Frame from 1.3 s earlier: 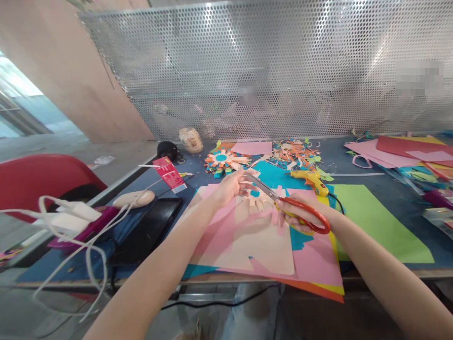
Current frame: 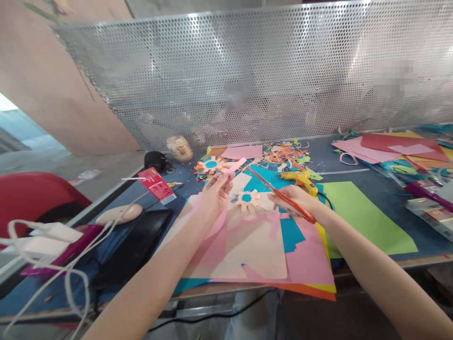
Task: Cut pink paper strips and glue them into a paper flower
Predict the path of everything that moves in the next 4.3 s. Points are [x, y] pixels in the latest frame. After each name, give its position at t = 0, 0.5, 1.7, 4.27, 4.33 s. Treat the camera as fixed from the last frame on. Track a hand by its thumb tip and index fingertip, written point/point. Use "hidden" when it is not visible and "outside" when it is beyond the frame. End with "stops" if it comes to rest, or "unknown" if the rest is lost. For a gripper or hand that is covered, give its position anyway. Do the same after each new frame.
red and yellow handled scissors: [283, 196] [282, 196] [296, 174] [288, 181] [288, 181]
pink paper strip: [234, 167] [247, 169] hidden [255, 211] [255, 211]
left hand: [228, 175]/[223, 175] [238, 181]/[232, 180] [278, 194]/[279, 183] unknown
right hand: [264, 197]/[278, 208] [263, 200]/[278, 209] [283, 168]/[290, 184] [276, 176]/[289, 189] [277, 176]/[289, 189]

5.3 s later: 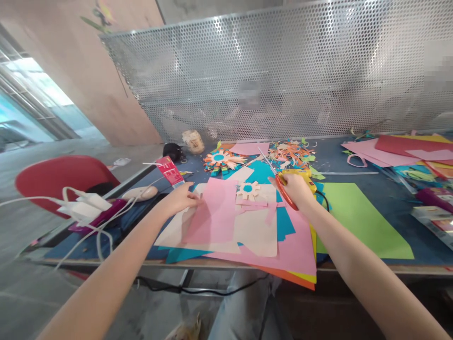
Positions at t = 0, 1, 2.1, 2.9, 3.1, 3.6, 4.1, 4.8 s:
red and yellow handled scissors: [281, 186] [282, 186] [287, 182] [287, 181] [287, 182] [288, 182] [288, 182] [298, 174]
pink paper sheet: [213, 211] hidden [261, 190] [260, 194] [261, 196] [261, 196] [261, 194] [255, 179]
right hand: [269, 179]/[281, 189] [270, 177]/[281, 185] [273, 181]/[277, 182] [277, 181]/[282, 183] [277, 181]/[280, 182] [274, 181]/[279, 184] [275, 180]/[280, 185] [285, 163]/[287, 176]

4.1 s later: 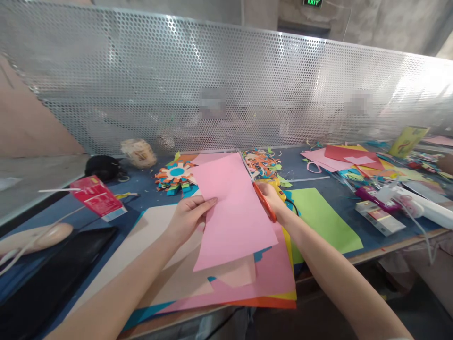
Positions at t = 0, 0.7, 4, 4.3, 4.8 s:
red and yellow handled scissors: [260, 195] [269, 185] [252, 204] stops
pink paper sheet: [232, 211] [224, 194] hidden [165, 164] [160, 162]
left hand: [218, 202]/[214, 209] [210, 192]/[208, 197] unknown
right hand: [247, 194]/[252, 198] [256, 175]/[258, 188] [238, 210]/[255, 209] [237, 212]/[254, 211] [239, 205]/[255, 207]

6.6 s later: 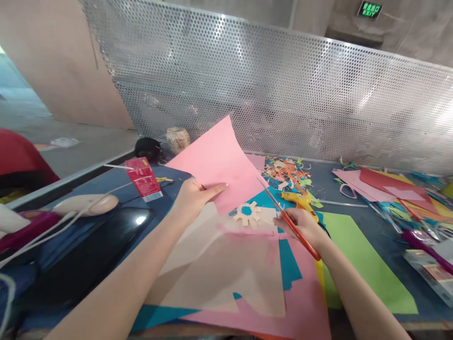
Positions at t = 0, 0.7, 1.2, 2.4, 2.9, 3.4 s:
pink paper sheet: [223, 165] [226, 172] [229, 177] hidden [223, 165] [230, 172]
right hand: [271, 223]/[289, 227] [270, 223]/[286, 228] [271, 223]/[287, 228] [270, 220]/[283, 234] stops

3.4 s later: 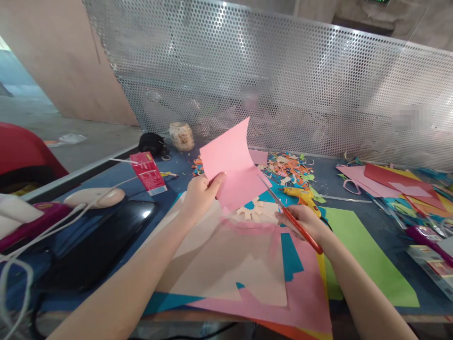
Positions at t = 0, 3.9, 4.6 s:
pink paper sheet: [232, 166] [239, 174] [241, 178]
left hand: [224, 175]/[209, 194] [240, 185]/[230, 199] [245, 189]/[239, 201]

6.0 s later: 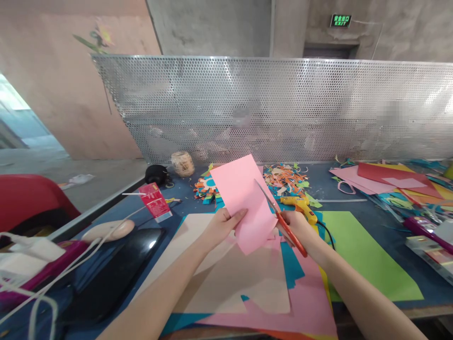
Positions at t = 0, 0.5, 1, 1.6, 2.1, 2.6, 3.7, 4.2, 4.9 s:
red and yellow handled scissors: [282, 220] [282, 222] [287, 221] [286, 225] [288, 230] [287, 229] [284, 217] [280, 217] [280, 219]
pink paper sheet: [245, 201] [233, 188] [220, 186] [227, 199] [227, 202] [226, 201] [239, 172] [247, 183] [249, 187]
second pink paper strip: hidden hidden hidden hidden hidden [235, 242] [235, 242] [235, 242] [243, 230]
left hand: [248, 211]/[249, 216] [222, 191]/[224, 191] [207, 187]/[208, 189] [218, 193]/[218, 197] [218, 195]/[219, 196] [216, 196]/[217, 196] [233, 180]/[233, 181] [238, 190]/[236, 183] [247, 241]/[250, 227]
right hand: [274, 223]/[277, 230] [267, 224]/[283, 232] [272, 226]/[286, 228] [272, 232]/[291, 232] [272, 235]/[291, 236] [274, 238]/[292, 239] [273, 209]/[285, 219] [271, 210]/[282, 218] [270, 212]/[278, 217]

